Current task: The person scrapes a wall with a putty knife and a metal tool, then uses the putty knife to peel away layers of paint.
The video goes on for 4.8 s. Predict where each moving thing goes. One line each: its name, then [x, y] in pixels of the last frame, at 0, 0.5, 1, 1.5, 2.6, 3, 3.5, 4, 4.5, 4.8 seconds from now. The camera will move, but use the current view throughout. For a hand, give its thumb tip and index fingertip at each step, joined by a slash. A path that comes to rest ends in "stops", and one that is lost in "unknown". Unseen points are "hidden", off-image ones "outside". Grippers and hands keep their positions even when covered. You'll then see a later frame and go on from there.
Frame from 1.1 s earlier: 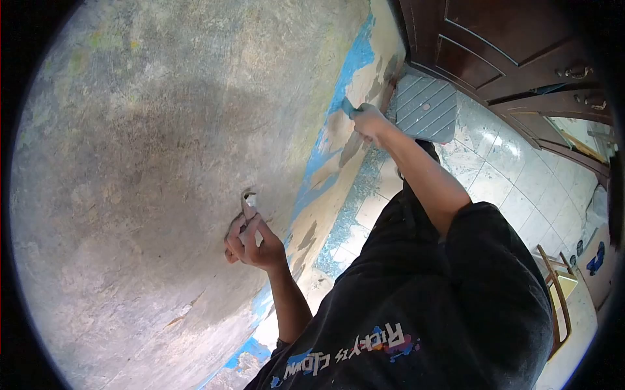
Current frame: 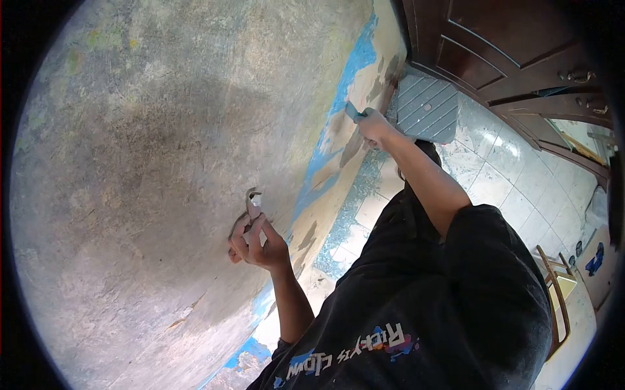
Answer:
blue-bladed putty knife: [354, 113] [356, 108] [354, 106] [351, 103] [352, 104] [356, 103] [356, 98] [357, 94] [353, 94] [353, 99]
right hand: [355, 119]/[355, 121] [354, 110]/[358, 118] [354, 112]/[355, 117] [352, 110]/[355, 112] [353, 105]/[357, 112] [360, 109]/[359, 113] [354, 101]/[359, 108] [357, 103]/[359, 105] [355, 103]/[358, 105] [354, 108]/[357, 109]

